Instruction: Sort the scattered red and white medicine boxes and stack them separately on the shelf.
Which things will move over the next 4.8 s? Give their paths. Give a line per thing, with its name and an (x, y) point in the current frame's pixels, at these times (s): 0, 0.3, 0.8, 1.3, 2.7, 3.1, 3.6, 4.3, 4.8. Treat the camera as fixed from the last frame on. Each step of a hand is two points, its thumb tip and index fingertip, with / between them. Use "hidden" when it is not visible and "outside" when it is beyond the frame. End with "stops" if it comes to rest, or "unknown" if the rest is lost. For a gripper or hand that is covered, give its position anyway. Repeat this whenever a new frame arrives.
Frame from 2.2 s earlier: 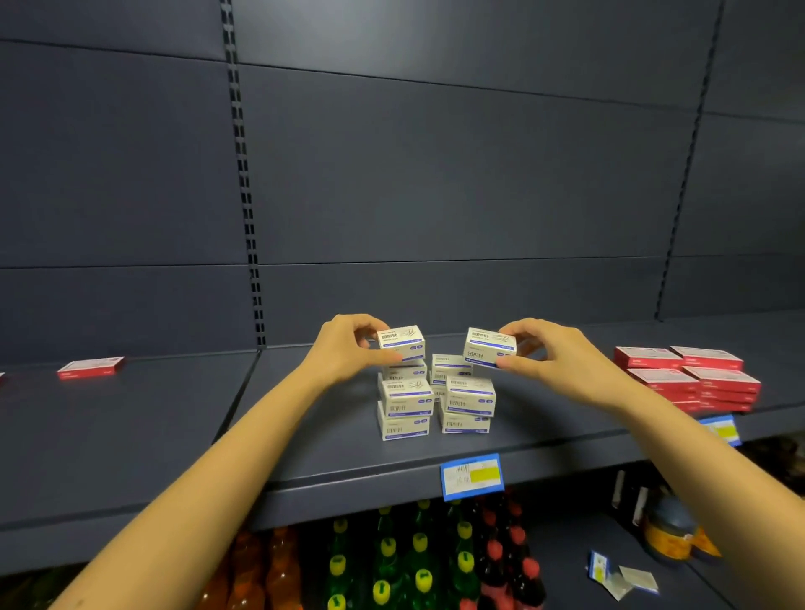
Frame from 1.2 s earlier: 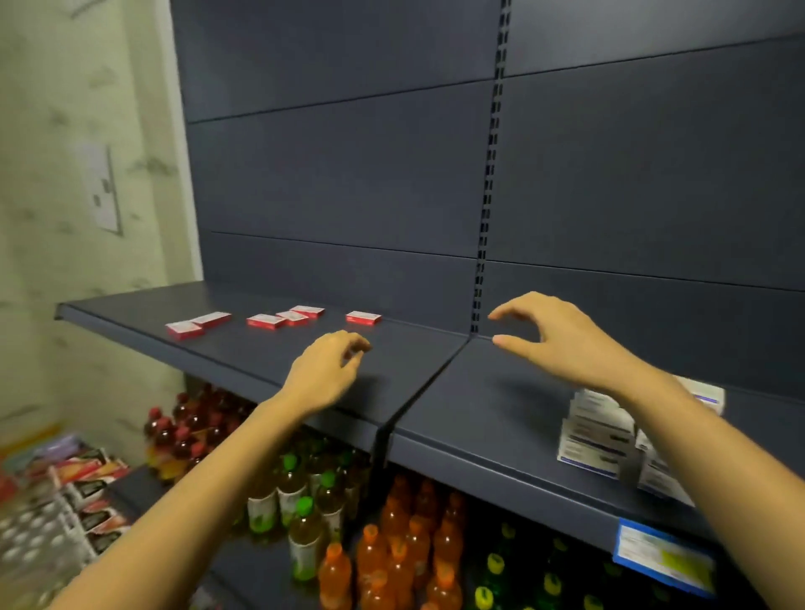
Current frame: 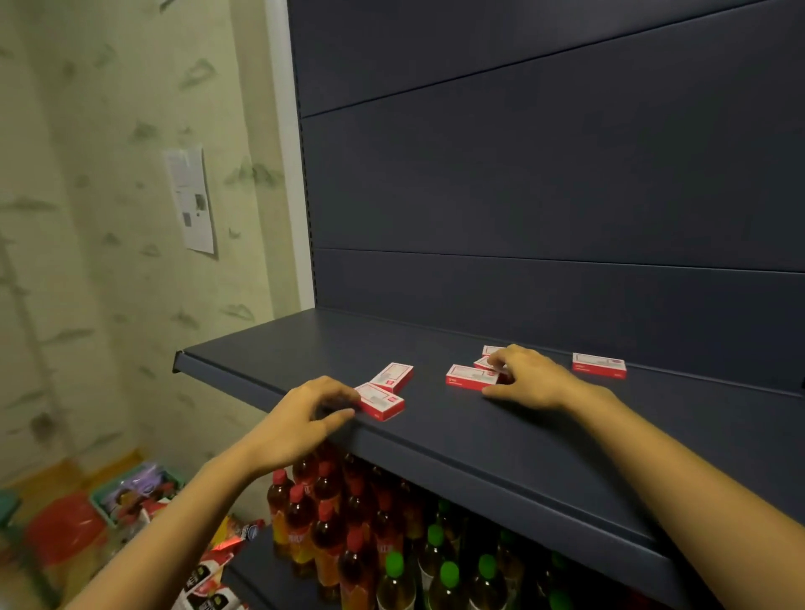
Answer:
flat red and white box: (379, 401) (376, 402) (379, 404) (428, 397) hidden hidden hidden hidden hidden
flat red and white box: (472, 376) (471, 377) (473, 374) (558, 419) hidden hidden hidden hidden hidden
left hand: (353, 405)/(367, 395) (362, 399)/(375, 374) (369, 407)/(385, 383) (416, 411)/(424, 373) unknown
right hand: (479, 389)/(487, 363) (469, 386)/(483, 370) (470, 381)/(484, 358) (552, 436)/(573, 406) unknown

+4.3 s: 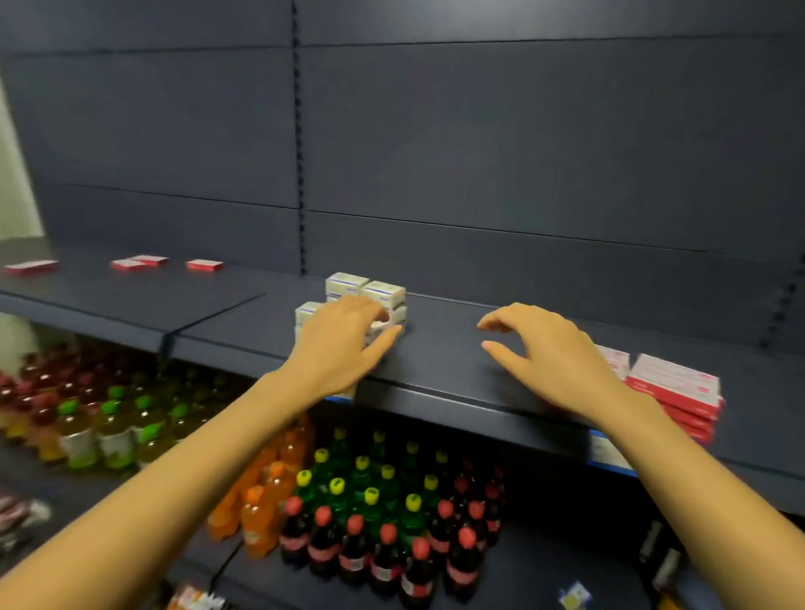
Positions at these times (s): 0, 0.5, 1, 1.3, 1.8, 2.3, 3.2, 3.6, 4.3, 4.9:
flat red and white box: (31, 267) (31, 267) (31, 267) (31, 267) (31, 267) (31, 267) (97, 261) (157, 286) (372, 352) (577, 333)
flat red and white box: (128, 264) (128, 264) (128, 264) (128, 264) (128, 264) (127, 264) (133, 281) (195, 323) (479, 427) (677, 359)
left hand: (396, 324)/(385, 320) (155, 306)/(149, 301) outside outside outside (22, 259)/(62, 239) (102, 270)/(123, 256) (169, 302)/(186, 285) (382, 368)/(398, 340) (579, 342)/(573, 326)
right hand: (483, 337)/(474, 320) (246, 311)/(243, 297) (110, 284)/(117, 276) (96, 269)/(106, 262) (114, 266)/(146, 261) (113, 261)/(140, 256) (124, 286)/(151, 275) (190, 331)/(222, 315) (480, 448)/(526, 420) (683, 372)/(704, 357)

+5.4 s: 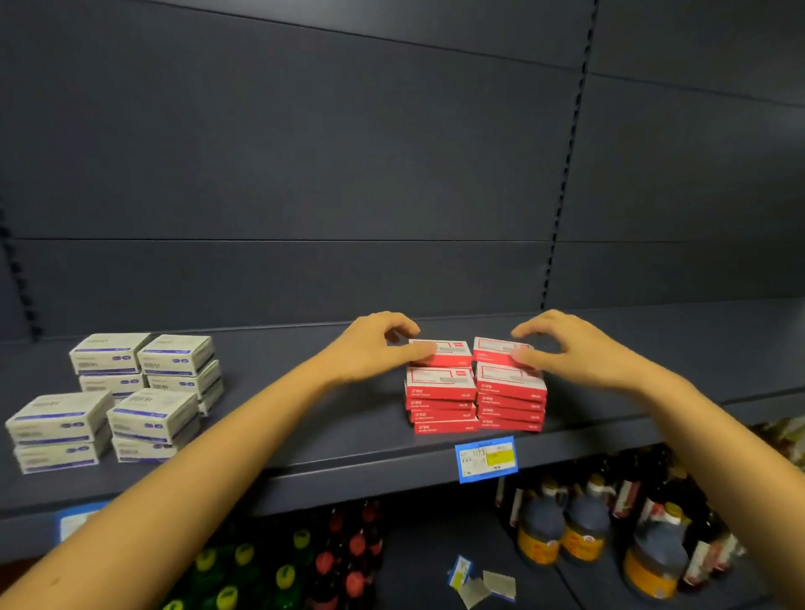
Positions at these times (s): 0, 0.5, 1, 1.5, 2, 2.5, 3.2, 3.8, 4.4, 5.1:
flat red and white box: outside outside outside outside outside outside outside outside (16, 424) (419, 363)
flat red and white box: outside outside outside outside outside outside outside outside (70, 508) (507, 402)
left hand: (433, 344)/(423, 334) (282, 325)/(270, 325) outside outside outside outside outside outside outside/(24, 394) (407, 385)/(415, 349)
right hand: (508, 354)/(506, 333) (362, 327)/(347, 302) (10, 377)/outside outside outside outside outside outside (74, 536)/(143, 477) (517, 420)/(531, 393)

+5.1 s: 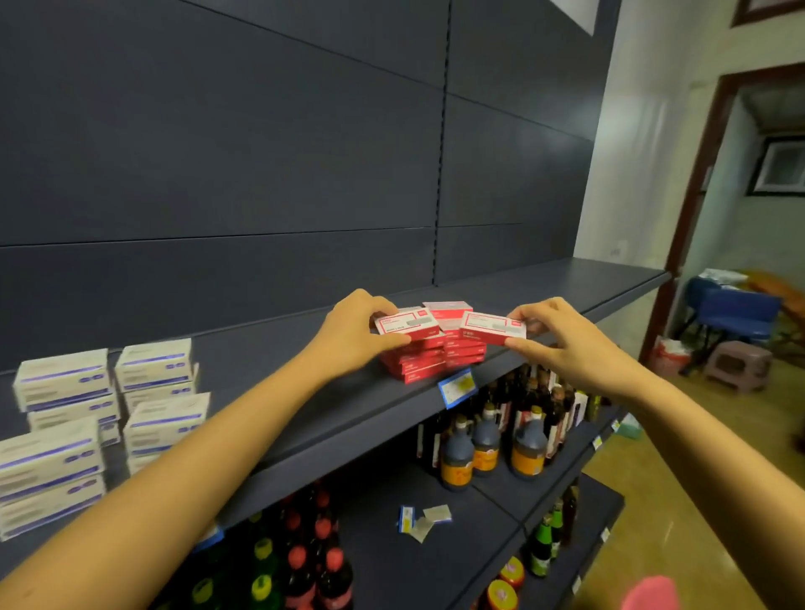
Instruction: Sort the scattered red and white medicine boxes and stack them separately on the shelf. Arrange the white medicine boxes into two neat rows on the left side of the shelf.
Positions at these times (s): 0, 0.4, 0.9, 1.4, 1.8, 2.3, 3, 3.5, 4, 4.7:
white and blue box: (63, 377) (63, 377) (63, 377) (63, 377) (63, 377) (52, 353) (92, 366) (97, 364) (78, 346) (78, 346)
white and blue box: (155, 363) (155, 363) (155, 363) (155, 363) (155, 363) (159, 340) (163, 348) (150, 349) (131, 336) (131, 336)
white and blue box: (73, 411) (73, 411) (73, 411) (73, 411) (73, 411) (73, 411) (73, 411) (73, 411) (73, 411) (67, 374)
flat red and white box: (493, 328) (477, 312) (473, 317) (473, 317) hidden hidden hidden hidden hidden hidden
left hand: (409, 339)/(401, 312) (417, 334)/(406, 316) (378, 325)/(376, 318) (139, 379)/(145, 369) (40, 384)/(22, 350) (39, 363)/(32, 339) (84, 373)/(72, 351) (90, 369)/(78, 350) (56, 352)/(62, 344) (55, 386)/(59, 366)
right hand: (501, 338)/(499, 322) (486, 316)/(477, 304) (473, 313)/(463, 284) (312, 347)/(289, 325) (182, 370)/(178, 318) (175, 352)/(166, 320) (175, 354)/(166, 335) (164, 355)/(160, 334) (162, 331)/(150, 330) (173, 394)/(165, 372)

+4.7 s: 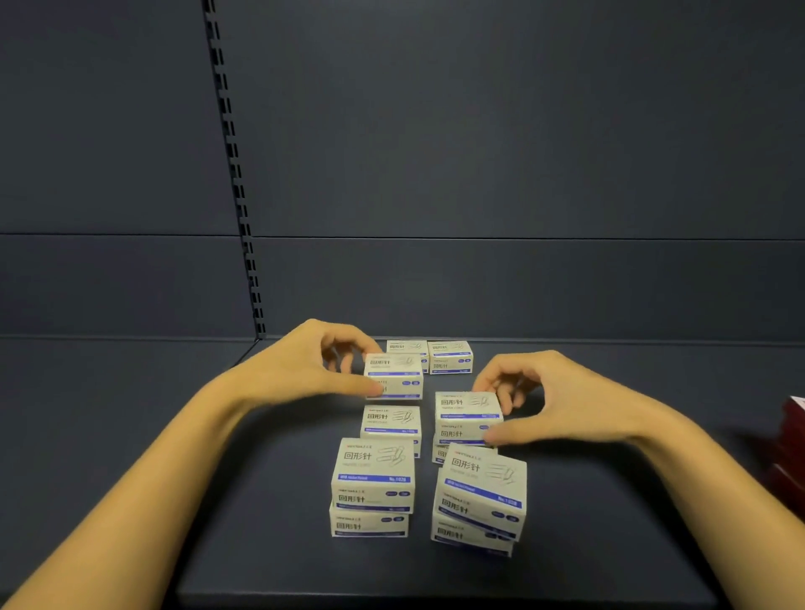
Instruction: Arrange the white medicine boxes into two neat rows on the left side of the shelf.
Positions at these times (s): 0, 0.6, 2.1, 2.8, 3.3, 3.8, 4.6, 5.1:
white and blue box: (468, 418) (467, 380) (453, 371) stops
white and blue box: (391, 426) (391, 426) (395, 415) (408, 398) stops
white and blue box: (460, 450) (460, 450) (465, 433) (459, 398) stops
white and blue box: (374, 474) (374, 474) (374, 474) (374, 474) (374, 474) (384, 474) (401, 429) (407, 431)
white and blue box: (482, 488) (482, 488) (482, 488) (482, 488) (482, 488) (481, 489) (472, 431) (466, 432)
left hand: (384, 387)/(389, 364) (399, 385)/(395, 360) (383, 422)/(387, 394) (399, 402)/(403, 385) (382, 408)/(393, 398) (350, 500)/(379, 444) (387, 441)/(386, 405) (389, 446)/(388, 422)
right hand: (478, 436)/(471, 403) (477, 392)/(478, 361) (478, 446)/(468, 418) (472, 404)/(471, 388) (478, 377)/(481, 394) (529, 542)/(479, 459) (490, 447)/(477, 412) (476, 434)/(468, 413)

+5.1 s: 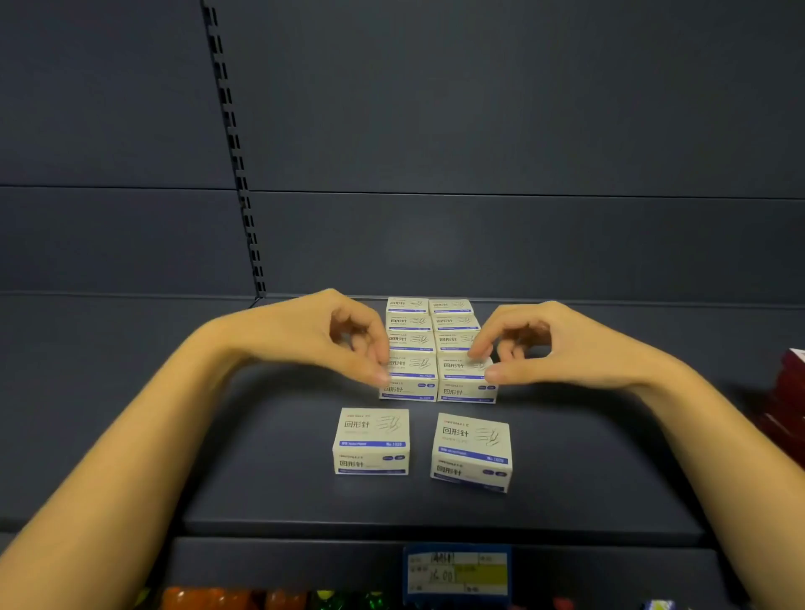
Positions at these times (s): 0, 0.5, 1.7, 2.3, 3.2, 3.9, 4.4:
white and blue box: (407, 306) (407, 306) (407, 306) (407, 306) (415, 305) (412, 322) (420, 322)
white and blue box: (450, 307) (450, 307) (450, 307) (450, 307) (452, 307) (456, 324) (461, 325)
white and blue box: (409, 322) (409, 322) (409, 322) (409, 322) (413, 329) (413, 342) (416, 341)
white and blue box: (455, 323) (455, 323) (455, 323) (455, 323) (456, 331) (462, 344) (465, 344)
white and blue box: (411, 341) (411, 341) (411, 341) (413, 355) (414, 366) stops
white and blue box: (459, 341) (459, 341) (459, 341) (459, 355) (472, 370) stops
white and blue box: (409, 376) (408, 371) (408, 371) (409, 379) (413, 397) stops
white and blue box: (467, 377) (463, 371) (463, 371) (470, 379) (480, 402) stops
white and blue box: (372, 441) (388, 435) (409, 408) (409, 422) (411, 448) stops
white and blue box: (472, 452) (469, 454) (474, 409) (477, 422) (489, 455) stops
left hand: (391, 390)/(389, 370) (367, 451)/(381, 407) (414, 405)/(406, 311) (421, 415)/(426, 330) (407, 290)/(408, 289) (415, 321)/(411, 309) (415, 295)/(417, 280)
right hand: (477, 380)/(469, 362) (496, 477)/(459, 419) (474, 430)/(439, 318) (466, 435)/(441, 337) (468, 298)/(466, 282) (465, 324)/(457, 315) (486, 305)/(479, 289)

